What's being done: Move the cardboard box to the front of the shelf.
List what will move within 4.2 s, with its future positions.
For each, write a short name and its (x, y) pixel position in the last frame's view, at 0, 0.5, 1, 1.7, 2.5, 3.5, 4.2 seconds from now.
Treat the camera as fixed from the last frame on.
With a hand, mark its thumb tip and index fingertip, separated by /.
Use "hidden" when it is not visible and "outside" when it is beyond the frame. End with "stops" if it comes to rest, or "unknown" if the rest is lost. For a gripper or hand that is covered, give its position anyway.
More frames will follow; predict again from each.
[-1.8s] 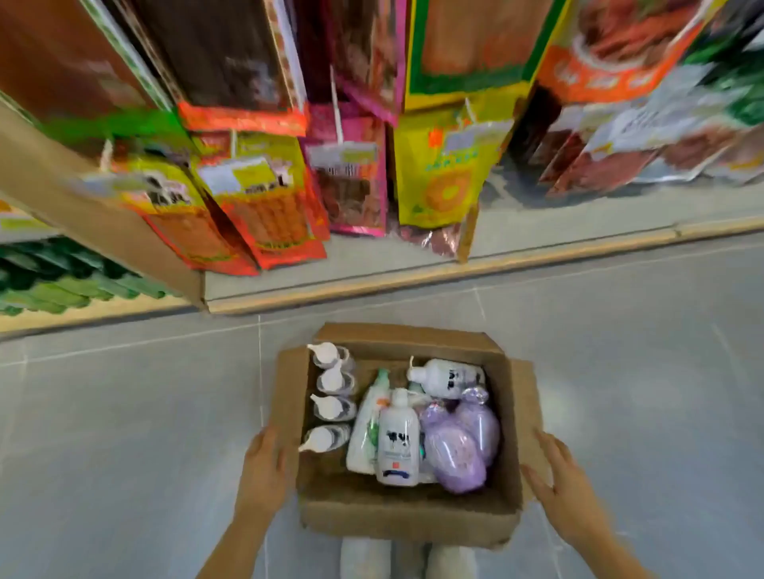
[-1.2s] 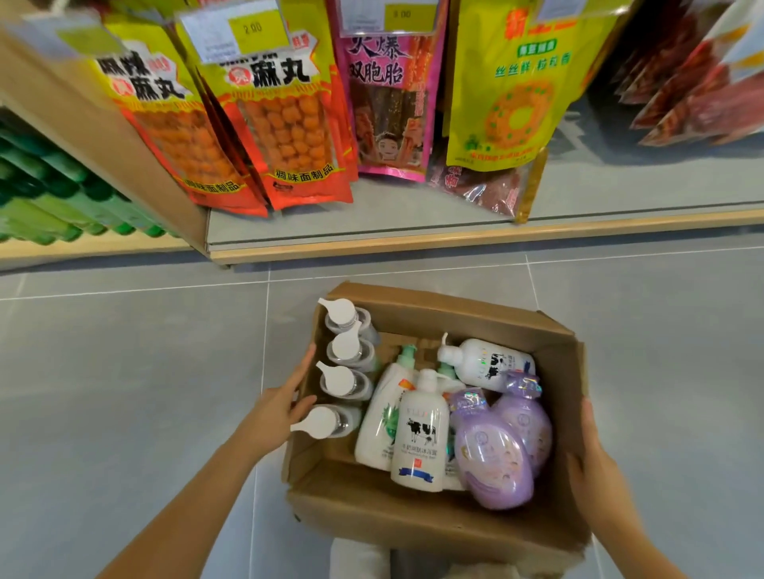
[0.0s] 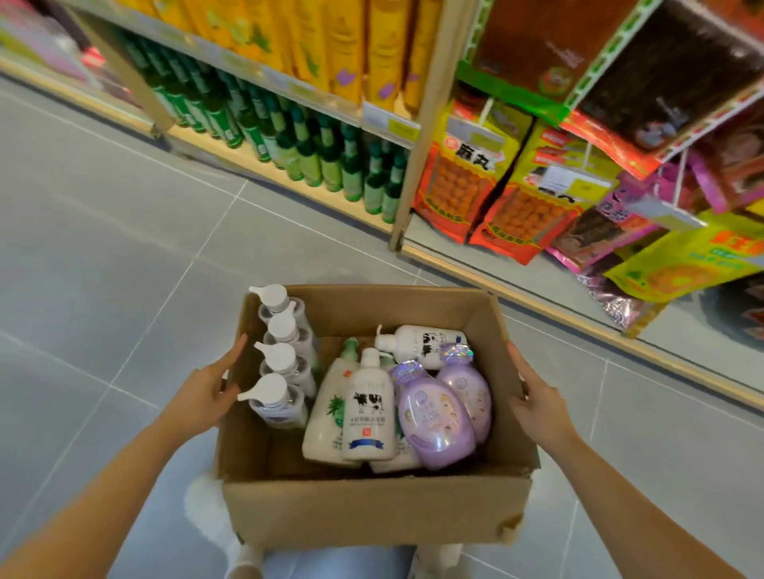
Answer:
cardboard box: (376, 412) (114, 349) outside outside outside outside outside
blue Safeguard pump bottle: (284, 316) (4, 264) outside outside outside outside outside
green Safeguard pump bottle: (281, 404) (10, 355) outside outside outside outside outside
blue Safeguard pump bottle: (290, 371) (30, 321) outside outside outside outside outside
green Safeguard pump bottle: (290, 340) (18, 287) outside outside outside outside outside
white bottle with green pump: (331, 408) (63, 352) outside outside outside outside outside
left hand: (234, 381)/(245, 330) outside outside outside outside outside outside
right hand: (519, 398)/(518, 337) (260, 301)/(238, 242) (72, 177)/(56, 129) outside outside outside outside

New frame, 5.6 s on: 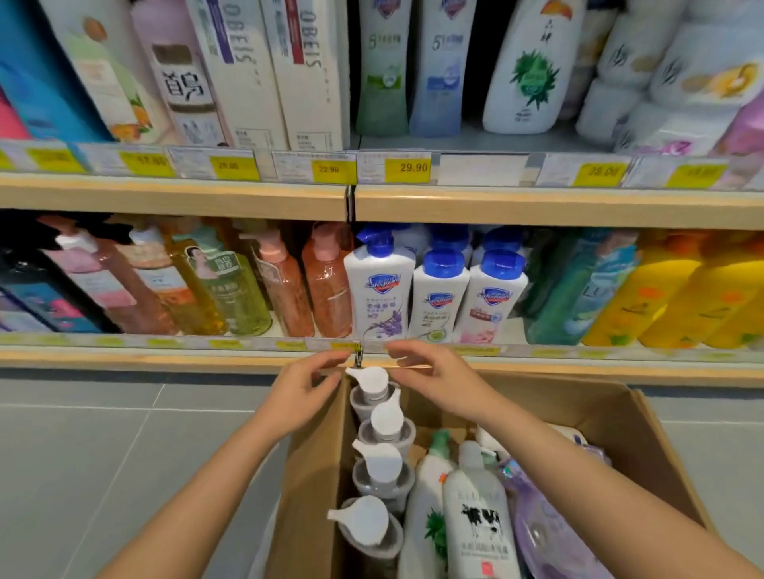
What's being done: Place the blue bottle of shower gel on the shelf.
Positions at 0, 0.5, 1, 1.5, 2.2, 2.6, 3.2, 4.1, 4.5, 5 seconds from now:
blue Safeguard pump bottle: (375, 406) (374, 399) (384, 294) (429, 238) (515, 76) (477, 38) (459, 72) (446, 76) stops
green Safeguard pump bottle: (372, 540) (372, 540) (372, 540) (372, 540) (372, 540) (372, 540) (372, 540) (372, 540) (372, 540) (374, 556)
left hand: (339, 373)/(352, 353) (354, 401)/(360, 365) (380, 351)/(378, 299) (430, 268)/(430, 231) (409, 165)/(400, 149) (407, 169)/(392, 168) (403, 169)/(391, 169) (391, 182)/(391, 157) (344, 416)/(355, 373) (390, 540)/(400, 489)
right hand: (390, 373)/(383, 346) (367, 378)/(363, 362) (382, 187)/(379, 181) (437, 197)/(439, 165) (512, 93)/(520, 51) (478, 56)/(491, 6) (452, 82)/(471, 56) (460, 98)/(494, 56) (425, 328)/(424, 278) (397, 493)/(379, 463)

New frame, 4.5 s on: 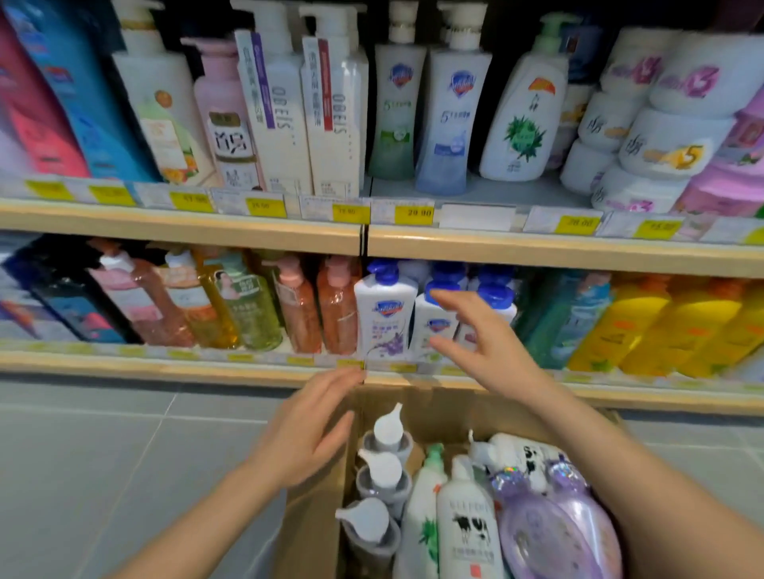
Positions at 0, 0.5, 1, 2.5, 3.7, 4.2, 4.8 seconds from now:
green Safeguard pump bottle: (372, 537) (379, 546) (397, 502) (435, 105) (403, 103) stops
left hand: (354, 420)/(364, 383) (390, 529)/(401, 486) (400, 435)/(394, 399) (441, 145)/(421, 103) (413, 149)/(397, 51) (414, 148)/(395, 55) (414, 157)/(387, 90)
right hand: (427, 346)/(426, 303) (397, 490)/(382, 464) (398, 491)/(398, 413) (508, 197)/(504, 202) (485, 186)/(478, 201) (483, 188)/(478, 205) (445, 133)/(465, 116)

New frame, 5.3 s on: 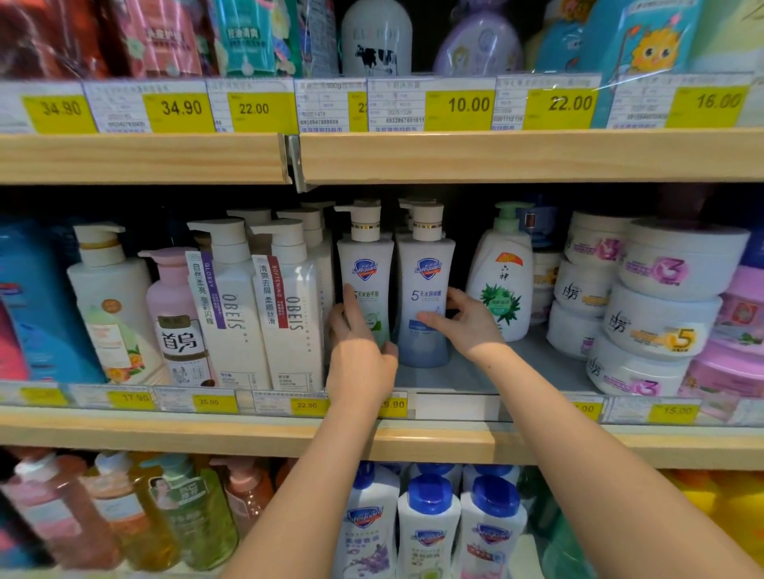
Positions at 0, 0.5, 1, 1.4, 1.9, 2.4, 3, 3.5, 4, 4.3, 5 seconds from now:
blue Safeguard pump bottle: hidden outside outside outside outside outside (485, 445) (444, 297) (439, 315) stops
left hand: (388, 341)/(346, 284) (350, 548)/(342, 483) outside outside outside outside (357, 383)/(362, 372) (394, 412)/(381, 395) (393, 411)/(380, 394) (393, 413)/(381, 395) outside/(334, 511)
right hand: (419, 315)/(430, 290) (436, 487)/(435, 443) outside outside outside (381, 522)/(387, 474) (471, 461)/(477, 409) (433, 337)/(443, 287) (434, 350)/(442, 316) (432, 348)/(440, 322) (427, 513)/(434, 454)

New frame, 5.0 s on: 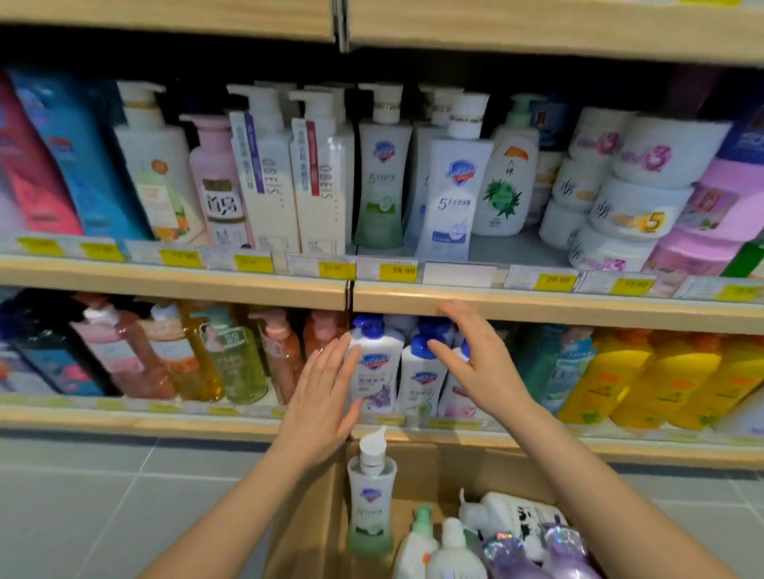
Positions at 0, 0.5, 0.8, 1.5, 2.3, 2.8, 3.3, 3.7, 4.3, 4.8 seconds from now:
green Safeguard pump bottle: (371, 501) (373, 501) (369, 501) (384, 454) (378, 199) (382, 182) (379, 185) (380, 182) (375, 187) (375, 187)
left hand: (361, 401)/(356, 347) (340, 519)/(333, 459) (337, 517)/(333, 459) (393, 487)/(365, 410) (425, 218)/(362, 182) (425, 198)/(353, 156) (411, 207)/(361, 175) (405, 209)/(356, 184) (459, 394)/(451, 346) (425, 565)/(411, 509)
right hand: (432, 340)/(439, 304) (377, 477)/(381, 434) (362, 496)/(361, 440) (378, 423)/(392, 366) (500, 247)/(501, 230) (484, 255)/(481, 248) (486, 255)/(479, 268) (487, 254)/(480, 269) (535, 347)/(530, 328) (516, 556)/(503, 522)

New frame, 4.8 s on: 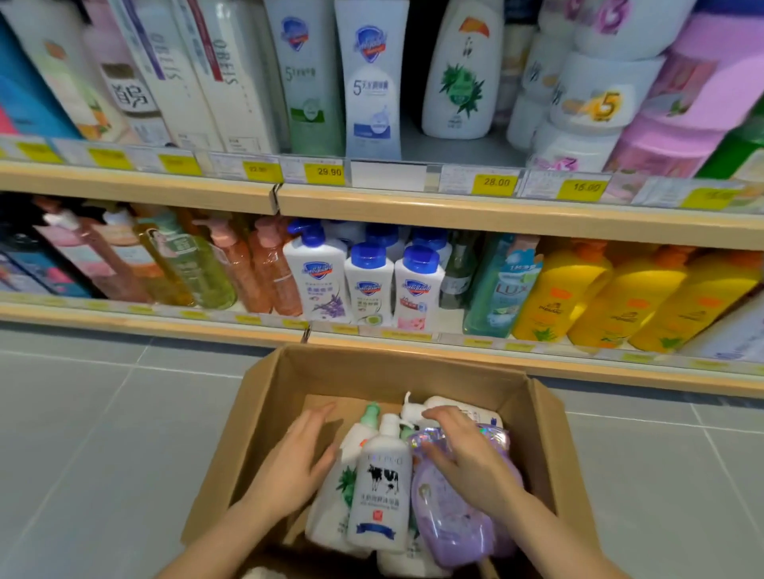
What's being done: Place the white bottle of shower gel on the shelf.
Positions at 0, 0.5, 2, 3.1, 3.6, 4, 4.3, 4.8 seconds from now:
white bottle with green pump: (341, 487) (341, 489) (418, 347) (540, 130) (475, 55) (468, 81) (466, 78) (462, 69)
left hand: (339, 442)/(335, 399) (362, 473)/(360, 428) (407, 364)/(397, 299) (387, 140)/(377, 133) (364, 173)/(350, 165) stops
right hand: (420, 441)/(419, 415) (417, 467)/(414, 440) (431, 354)/(431, 336) (533, 160)/(577, 96) (473, 104)/(511, 24) (468, 107)/(494, 79) (437, 109)/(501, 91) (427, 103)/(517, 36)

